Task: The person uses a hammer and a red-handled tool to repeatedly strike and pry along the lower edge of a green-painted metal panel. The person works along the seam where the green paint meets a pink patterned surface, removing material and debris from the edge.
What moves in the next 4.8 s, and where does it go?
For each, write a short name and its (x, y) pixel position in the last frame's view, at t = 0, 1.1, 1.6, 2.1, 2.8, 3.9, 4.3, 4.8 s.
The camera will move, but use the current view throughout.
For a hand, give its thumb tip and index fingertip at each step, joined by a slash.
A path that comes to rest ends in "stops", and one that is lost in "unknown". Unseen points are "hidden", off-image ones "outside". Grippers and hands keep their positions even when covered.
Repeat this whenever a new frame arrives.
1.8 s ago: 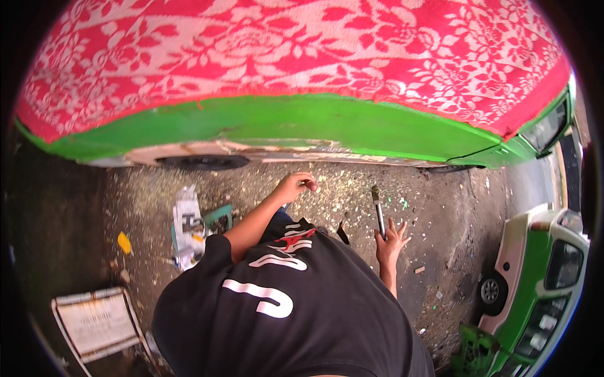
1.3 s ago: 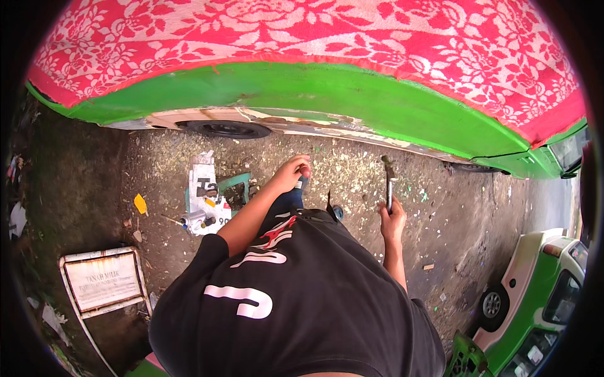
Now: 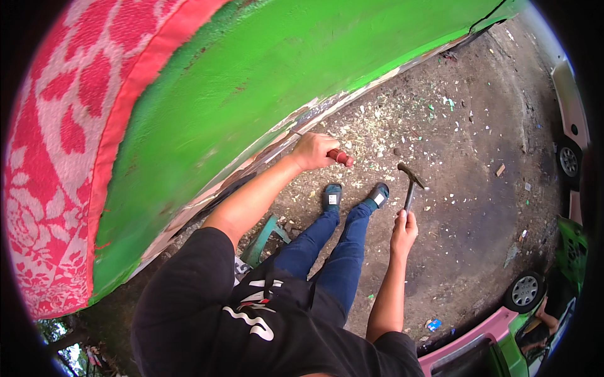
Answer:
metal hammer: (410, 194) (393, 178) (387, 176) (398, 184) (390, 177) (385, 178) (394, 187) (397, 175)
red-handled chisel tool: (335, 155) (343, 134) (344, 141) (345, 142) (344, 144) (346, 146) (345, 149) (346, 141)
left hand: (336, 159)/(328, 154) (345, 140)/(340, 139) (345, 145)/(340, 143) (343, 146)/(339, 144) (341, 147)/(339, 146) (342, 150)/(340, 148) (340, 153)/(339, 151) (343, 146)/(341, 146)
right hand: (402, 211)/(397, 214) (386, 194)/(388, 183) (384, 195)/(386, 185) (392, 202)/(395, 193) (385, 194)/(392, 182) (381, 193)/(386, 182) (388, 203)/(392, 193) (393, 188)/(397, 179)

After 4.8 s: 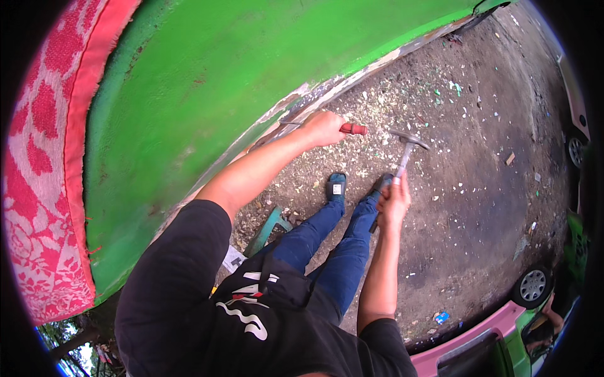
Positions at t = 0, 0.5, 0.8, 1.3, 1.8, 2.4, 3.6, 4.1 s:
metal hammer: (402, 165) (388, 162) (403, 167) (416, 161) (403, 160) (417, 158) (427, 175) (398, 160)
red-handled chisel tool: (345, 128) (346, 126) (347, 133) (345, 128) (346, 127) (346, 123) (347, 128) (345, 115)
right hand: (397, 180)/(402, 169) (385, 178)/(390, 167) (398, 181)/(402, 171) (401, 171)/(404, 162) (399, 172)/(402, 163) (398, 167)/(401, 157) (409, 182)/(408, 173) (398, 175)/(394, 167)

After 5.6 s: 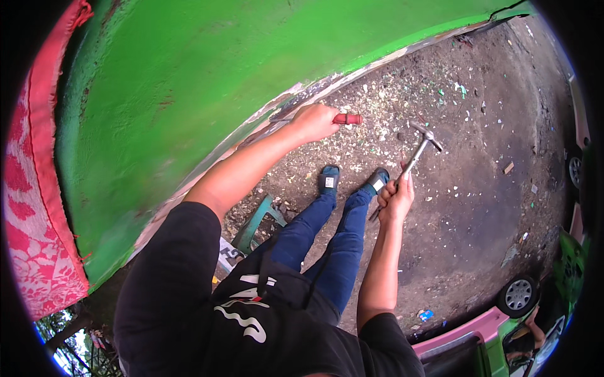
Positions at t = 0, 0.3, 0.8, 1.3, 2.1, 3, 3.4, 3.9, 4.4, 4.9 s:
metal hammer: (412, 162) (403, 156) (400, 172) (394, 180) (397, 181) (467, 287) (493, 233) (463, 196) (452, 192) (376, 197)
red-handled chisel tool: (339, 119) (319, 121) (330, 137) (325, 138) (331, 137) (295, 196) (287, 209) (263, 252) (268, 260) (243, 230)
left hand: (335, 126)/(331, 124) (315, 129)/(312, 126) (326, 141)/(322, 137) (323, 142)/(318, 137) (327, 142)/(324, 137) (296, 196)/(306, 183) (295, 207)/(296, 196) (274, 245)/(272, 243) (274, 252)/(273, 250) (249, 222)/(247, 218)
right hand: (406, 173)/(401, 162) (396, 170)/(391, 159) (397, 186)/(392, 173) (387, 199)/(388, 186) (387, 201)/(389, 186) (455, 295)/(446, 302) (481, 255)/(477, 255) (461, 224)/(461, 229) (452, 221)/(458, 215) (387, 230)/(402, 217)

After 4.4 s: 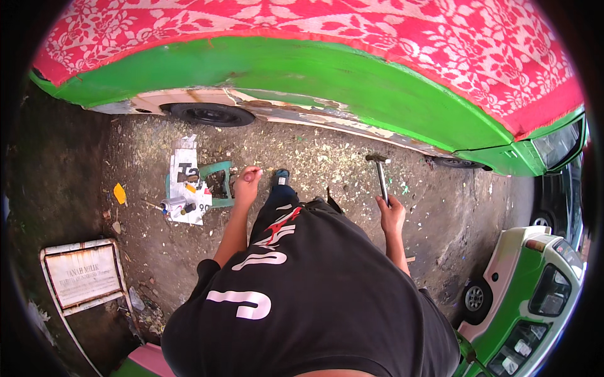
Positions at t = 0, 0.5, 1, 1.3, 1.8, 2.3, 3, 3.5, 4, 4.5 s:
metal hammer: (383, 184) (352, 163) (326, 156) (336, 176) (343, 194) (351, 195) (355, 190) (349, 182) (346, 182) (344, 188)
red-handled chisel tool: (249, 175) (255, 144) (251, 128) (267, 126) (314, 143) (335, 141) (342, 142) (339, 142) stops
left hand: (260, 172)/(258, 171) (265, 142)/(264, 140) (261, 130)/(260, 128) (273, 128)/(272, 123) (313, 148)/(314, 142) (334, 142)/(335, 139) (338, 141)/(339, 137) (335, 141)/(336, 138) (334, 144)/(335, 141) (332, 144)/(332, 142)
right hand: (378, 197)/(381, 201) (350, 179)/(358, 179) (323, 173)/(330, 174) (327, 191)/(334, 195) (338, 200)/(334, 216) (346, 200)/(337, 205) (348, 187)/(355, 187) (346, 184)/(351, 183) (344, 184)/(347, 183) (341, 192)/(344, 191)

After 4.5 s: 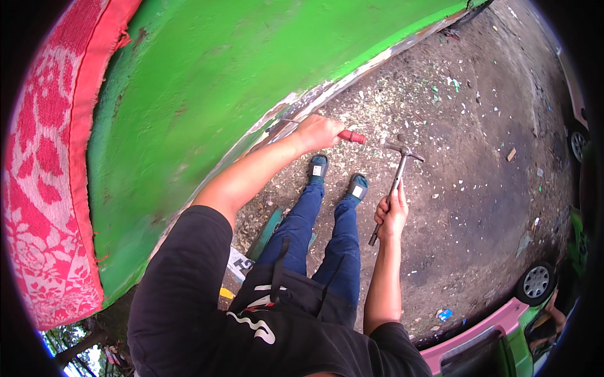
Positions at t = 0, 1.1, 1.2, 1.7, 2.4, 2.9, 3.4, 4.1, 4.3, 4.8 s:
metal hammer: (396, 179) (382, 170) (388, 173) (386, 165) (378, 160) (398, 170) (402, 172) (381, 176) (370, 174) (389, 181)
red-handled chisel tool: (343, 134) (343, 133) (342, 133) (342, 129) (338, 126) (341, 136) (341, 138) (337, 136) (334, 139) (329, 151)
left hand: (338, 137)/(335, 133) (335, 136)/(333, 132) (335, 136)/(333, 132) (335, 133)/(333, 129) (331, 132)/(328, 128) (335, 139)/(332, 135) (333, 140)/(330, 135) (329, 139)/(326, 135) (327, 142)/(325, 138) (322, 154)/(319, 149)
right hand: (395, 190)/(399, 178) (380, 183)/(383, 173) (390, 183)/(392, 173) (386, 172)/(388, 162) (382, 167)/(383, 158) (397, 178)/(399, 168) (401, 183)/(405, 172) (382, 185)/(380, 174) (369, 184)/(368, 173) (389, 191)/(392, 180)

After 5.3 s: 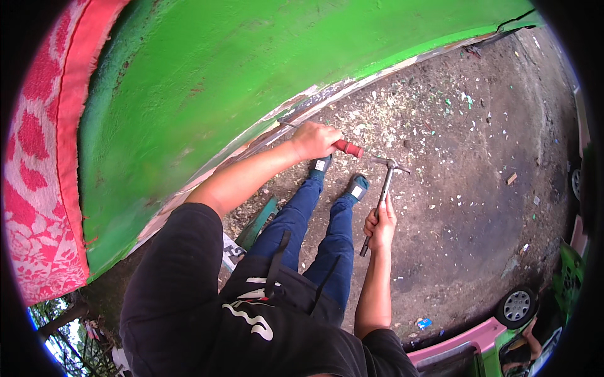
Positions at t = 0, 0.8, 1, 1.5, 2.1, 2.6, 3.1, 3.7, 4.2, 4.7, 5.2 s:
metal hammer: (384, 190) (396, 185) (405, 186) (404, 186) (399, 187) (396, 187) (383, 183) (379, 190) (393, 195) (403, 197) (383, 196)
left hand: (336, 145)/(332, 140) (336, 139)/(334, 135) (336, 142)/(334, 137) (333, 142)/(332, 138) (333, 140)/(330, 136) (336, 140)/(335, 137) (336, 139)/(334, 135) (333, 146)/(330, 142) (335, 150)/(332, 145) (335, 147)/(332, 142) (329, 155)/(325, 151)
right hand: (383, 202)/(386, 190) (391, 191)/(397, 179) (398, 196)/(402, 184) (398, 197)/(403, 185) (388, 193)/(393, 180) (392, 198)/(397, 186) (384, 196)/(391, 184) (375, 200)/(380, 188) (389, 203)/(396, 193) (391, 204)/(400, 193) (378, 207)/(385, 194)

